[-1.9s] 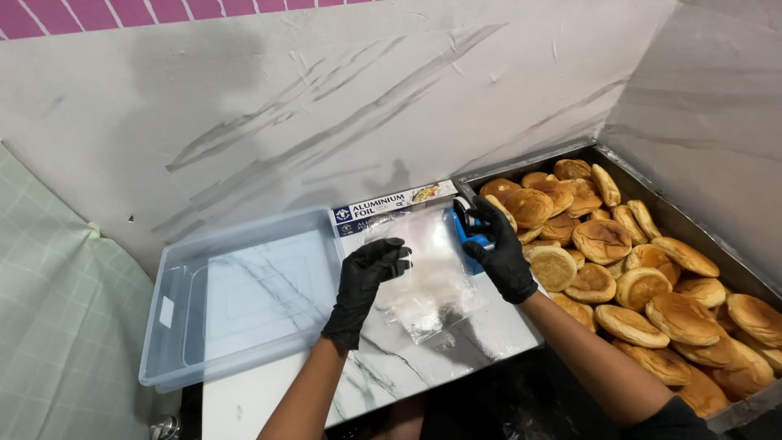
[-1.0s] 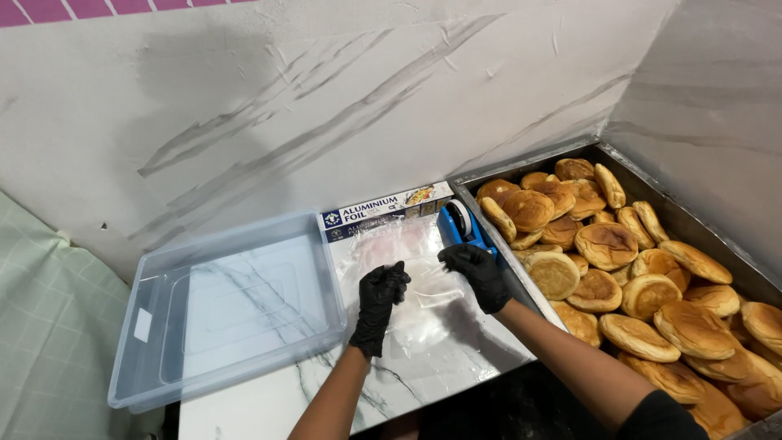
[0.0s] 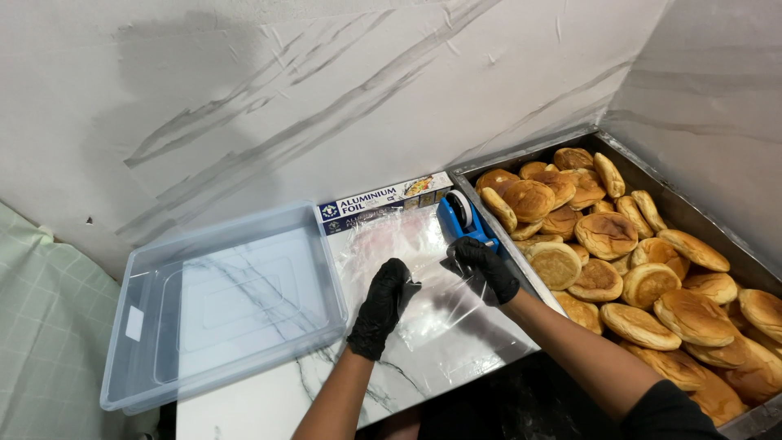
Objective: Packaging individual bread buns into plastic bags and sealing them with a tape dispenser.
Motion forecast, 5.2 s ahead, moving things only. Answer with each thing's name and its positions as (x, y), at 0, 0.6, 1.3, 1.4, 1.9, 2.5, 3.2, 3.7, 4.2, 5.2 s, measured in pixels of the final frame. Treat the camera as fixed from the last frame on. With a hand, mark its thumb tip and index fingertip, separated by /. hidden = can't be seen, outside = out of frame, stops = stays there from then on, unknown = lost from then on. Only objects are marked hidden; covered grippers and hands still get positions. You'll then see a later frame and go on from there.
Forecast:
round golden bread bun: (552, 265) (552, 265) (552, 265) (552, 265) (552, 265) (552, 265) (563, 251) (582, 252) (574, 264) (462, 258)
clear plastic bag: (440, 299) (443, 290) (441, 269) (441, 267) (427, 285) (440, 296) (437, 305) (438, 311) (436, 306) (446, 328)
left hand: (411, 272)/(405, 269) (401, 267)/(411, 261) (423, 283)/(413, 255) (424, 281)/(422, 266) (362, 264)/(423, 250) (405, 278)/(405, 274) (414, 279)/(418, 271) (423, 288)/(427, 292) (417, 280)/(424, 283) (440, 298)/(446, 300)
right hand: (456, 246)/(456, 248) (461, 241)/(461, 247) (470, 232)/(465, 232) (474, 230)/(471, 229) (462, 244)/(456, 243) (459, 251)/(454, 254) (574, 246)/(576, 228) (590, 240)/(595, 232) (572, 253)/(584, 235) (463, 257)/(468, 222)

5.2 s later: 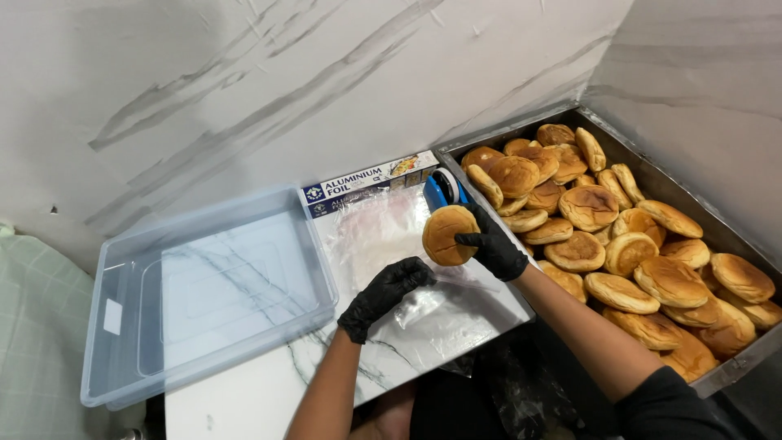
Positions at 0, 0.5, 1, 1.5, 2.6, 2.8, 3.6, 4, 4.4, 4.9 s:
round golden bread bun: (450, 236) (439, 240) (437, 263) (430, 266) (422, 290) (419, 293) (425, 251) (415, 254) stops
clear plastic bag: (437, 306) (432, 293) (435, 284) (430, 283) (420, 284) (419, 287) (428, 244) (421, 245) stops
left hand: (430, 276)/(436, 278) (417, 261)/(420, 255) (408, 257)/(412, 252) (398, 253)/(398, 241) (401, 249)/(407, 249) (399, 249)/(406, 248) (424, 258)/(413, 237) (416, 261)/(406, 238) (409, 258)/(402, 231) (407, 256)/(401, 229)
right hand: (451, 236)/(455, 200) (445, 239)/(442, 212) (436, 273)/(435, 243) (431, 265)/(435, 228) (423, 268)/(423, 247) (418, 280)/(420, 262) (463, 217)/(462, 219) (451, 227)/(454, 198) (469, 232)/(465, 212) (449, 246)/(453, 241)

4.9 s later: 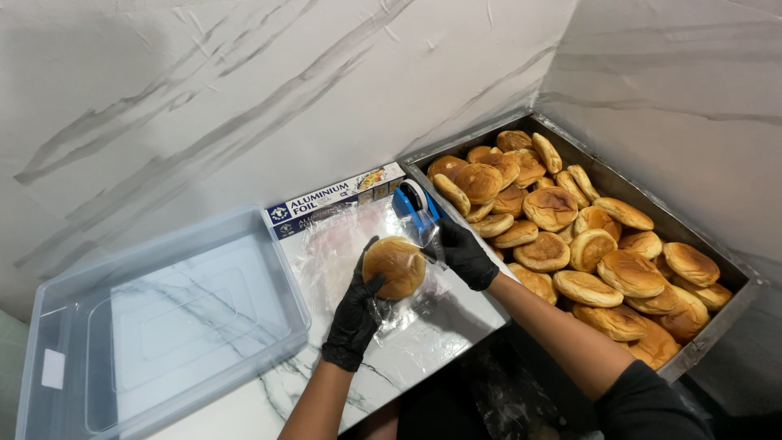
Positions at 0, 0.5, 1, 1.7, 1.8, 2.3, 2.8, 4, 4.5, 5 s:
round golden bread bun: (393, 268) (388, 269) (387, 276) (389, 273) (381, 268) (382, 264) (415, 265) (413, 275) (403, 269) (402, 269)
left hand: (381, 268)/(372, 242) (375, 260)/(373, 246) (375, 257)/(364, 238) (382, 260)/(369, 242) (370, 260)/(357, 242) (372, 257)/(356, 233) (371, 265)/(377, 247) (406, 283)/(396, 263) (400, 269)/(388, 254) (398, 273)/(383, 254)
right hand: (422, 255)/(425, 250) (425, 255)/(426, 242) (425, 257)/(423, 235) (432, 228)/(424, 209) (445, 228)/(427, 218) (406, 272)/(393, 255) (419, 232)/(407, 230) (422, 224)/(412, 230) (422, 227)/(411, 234) (422, 229)/(410, 238)

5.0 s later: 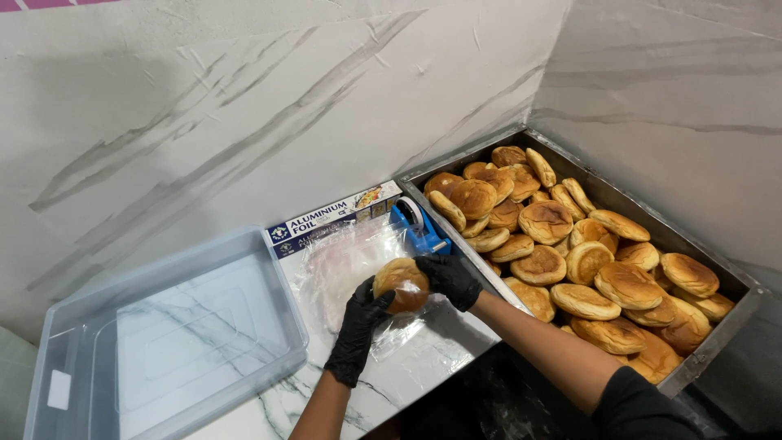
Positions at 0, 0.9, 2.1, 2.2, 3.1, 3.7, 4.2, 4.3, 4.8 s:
round golden bread bun: (401, 286) (215, 258) (227, 243) stops
clear plastic bag: (398, 276) (214, 251) (216, 233) stops
clear plastic bag: hidden (373, 300) (373, 300) (373, 300) (373, 300) (396, 260) stops
left hand: (399, 289)/(384, 271) (213, 258)/(199, 247) (214, 260)/(202, 257) (200, 264)/(191, 259) (390, 284)/(373, 264) (403, 290)/(405, 257) (390, 273)/(355, 244) (386, 270)/(369, 251) (384, 266)/(374, 259)
right hand: (422, 246)/(411, 255) (418, 263)/(403, 259) (396, 285)/(395, 293) (398, 284)/(399, 291) (405, 286)/(406, 284) (414, 253)/(406, 258) (416, 262)/(412, 261) (416, 264)/(414, 261) (403, 283)/(401, 240)

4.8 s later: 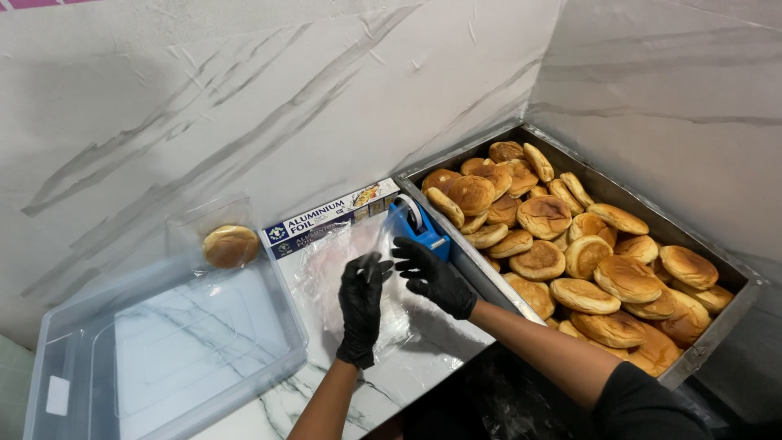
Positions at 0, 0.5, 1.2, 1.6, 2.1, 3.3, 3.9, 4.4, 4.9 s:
clear plastic bag: (386, 259) (387, 265) (391, 287) (394, 289) (391, 284) (389, 299) (406, 311) (414, 307) (406, 289)
left hand: (381, 265)/(371, 258) (358, 260)/(335, 243) (376, 265)/(368, 255) (370, 266)/(369, 261) (363, 262)/(359, 262) (375, 274)/(367, 259) (366, 282)/(374, 278) (362, 272)/(375, 278) (367, 271)/(376, 282)
right hand: (400, 282)/(397, 239) (410, 268)/(398, 244) (418, 251)/(417, 247) (420, 247)/(420, 246) (421, 239)/(423, 230) (413, 257)/(409, 248) (418, 254)/(421, 256) (431, 261)/(429, 265) (433, 249)/(430, 254)

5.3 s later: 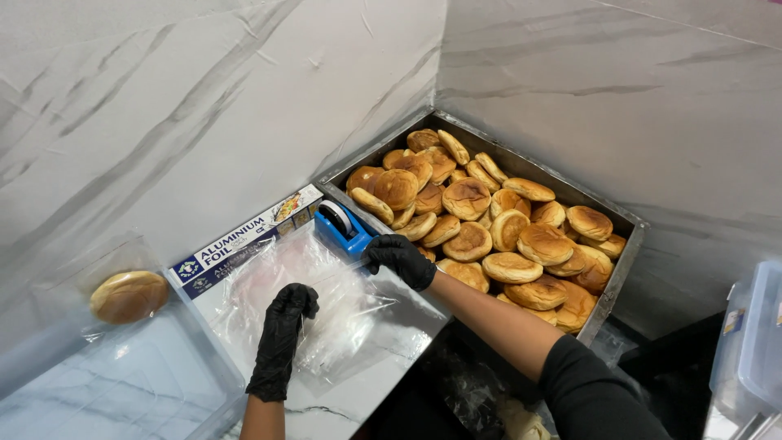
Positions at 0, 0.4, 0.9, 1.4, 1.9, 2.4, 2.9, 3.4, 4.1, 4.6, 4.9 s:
round golden bread bun: (371, 204) (371, 204) (380, 187) (381, 204) (354, 231) (344, 265) (341, 274) (322, 251) (316, 265) (321, 287) (330, 303)
clear plastic bag: (340, 315) (341, 313) (339, 316) (333, 317) (362, 339) (362, 338) (352, 330) (338, 324) (334, 319) stops
left hand: (299, 290)/(315, 299) (298, 288)/(308, 289) (305, 291)/(311, 290) (302, 289)/(311, 297) (331, 307)/(334, 290) (336, 302)/(341, 293) (315, 298)/(318, 284) (309, 291)/(319, 293) (301, 290)/(309, 290) (292, 289)/(293, 284) (294, 286)/(293, 282)
right hand: (370, 252)/(364, 258) (378, 210)/(374, 202) (380, 189)/(385, 186) (388, 183)/(382, 185) (361, 224)/(348, 210) (347, 262)/(331, 232) (346, 266)/(324, 240) (346, 235)/(319, 232) (342, 261)/(325, 239) (335, 300)/(313, 262) (334, 294)/(324, 280)

